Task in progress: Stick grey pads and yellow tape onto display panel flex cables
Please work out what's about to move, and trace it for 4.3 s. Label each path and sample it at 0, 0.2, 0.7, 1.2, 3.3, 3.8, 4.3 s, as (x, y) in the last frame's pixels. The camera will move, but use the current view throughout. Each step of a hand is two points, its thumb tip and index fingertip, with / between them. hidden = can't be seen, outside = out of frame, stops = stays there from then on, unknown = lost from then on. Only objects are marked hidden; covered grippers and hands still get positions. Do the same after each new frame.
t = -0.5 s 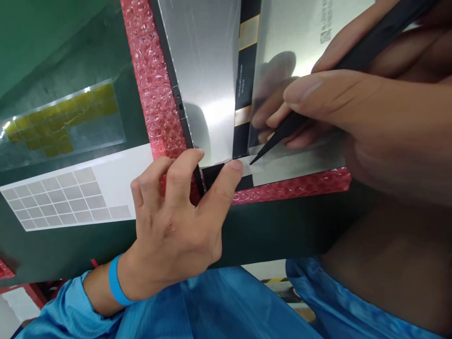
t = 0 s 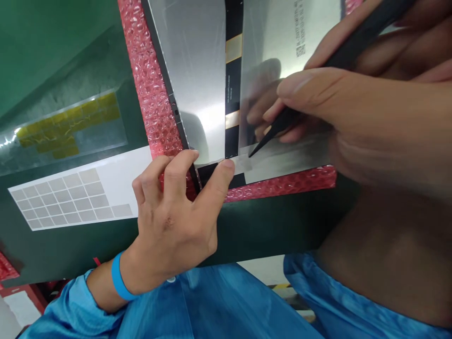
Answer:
black tweezers: hidden hidden (328, 40) (303, 43) hidden hidden (218, 69)
display panel on pink bubble wrap: (247, 83) (247, 83) (247, 83) (247, 83) outside (22, 258) outside
left hand: (202, 190)/(227, 165) (241, 195)/(237, 157) (228, 191)/(222, 154) (239, 184)/(217, 144) outside (16, 275)/outside outside

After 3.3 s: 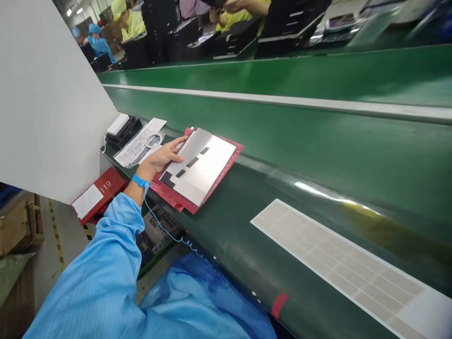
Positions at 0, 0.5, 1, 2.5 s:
display panel on pink bubble wrap: (200, 167) (189, 167) (186, 153) (186, 153)
left hand: (187, 164)/(191, 139) (174, 166)/(179, 144) (208, 155)/(204, 140) (396, 220)/outside

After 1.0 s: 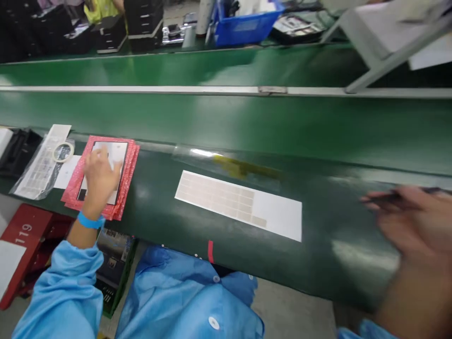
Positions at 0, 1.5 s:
black tweezers: (395, 197) (282, 156)
left hand: (122, 164)/(113, 151) (233, 168)/(253, 170)
right hand: (379, 173)/(395, 189) (271, 150)/(277, 156)

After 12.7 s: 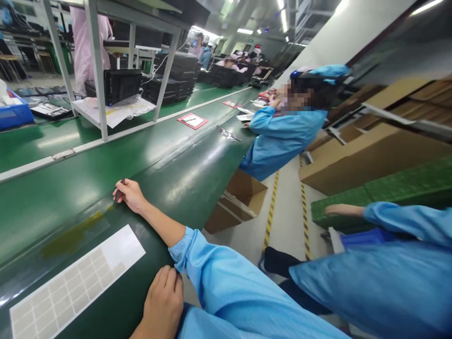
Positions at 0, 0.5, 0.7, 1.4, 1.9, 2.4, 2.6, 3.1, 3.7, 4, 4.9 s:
left hand: (171, 287)/(180, 275) (169, 286)/(180, 274) (170, 285)/(180, 275) (172, 285)/(179, 274) (169, 284)/(171, 268) (168, 284)/(172, 275) stops

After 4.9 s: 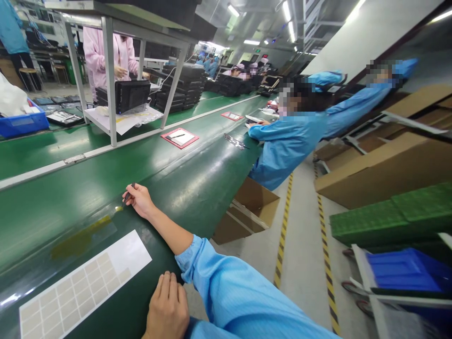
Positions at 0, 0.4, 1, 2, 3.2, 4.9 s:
black tweezers: (128, 194) (128, 195) (128, 196) (128, 195) (188, 177) hidden
small piece of yellow tape: (119, 208) (118, 209) (119, 208) (119, 207) (177, 184) hidden
left hand: (174, 292)/(179, 284) (175, 293)/(180, 284) (177, 295)/(181, 284) (177, 294)/(180, 283) (147, 147)/(146, 150) unknown
right hand: (124, 184)/(128, 190) (125, 184)/(127, 190) (125, 185)/(128, 190) (125, 184)/(128, 189) (188, 167)/(187, 175) unknown

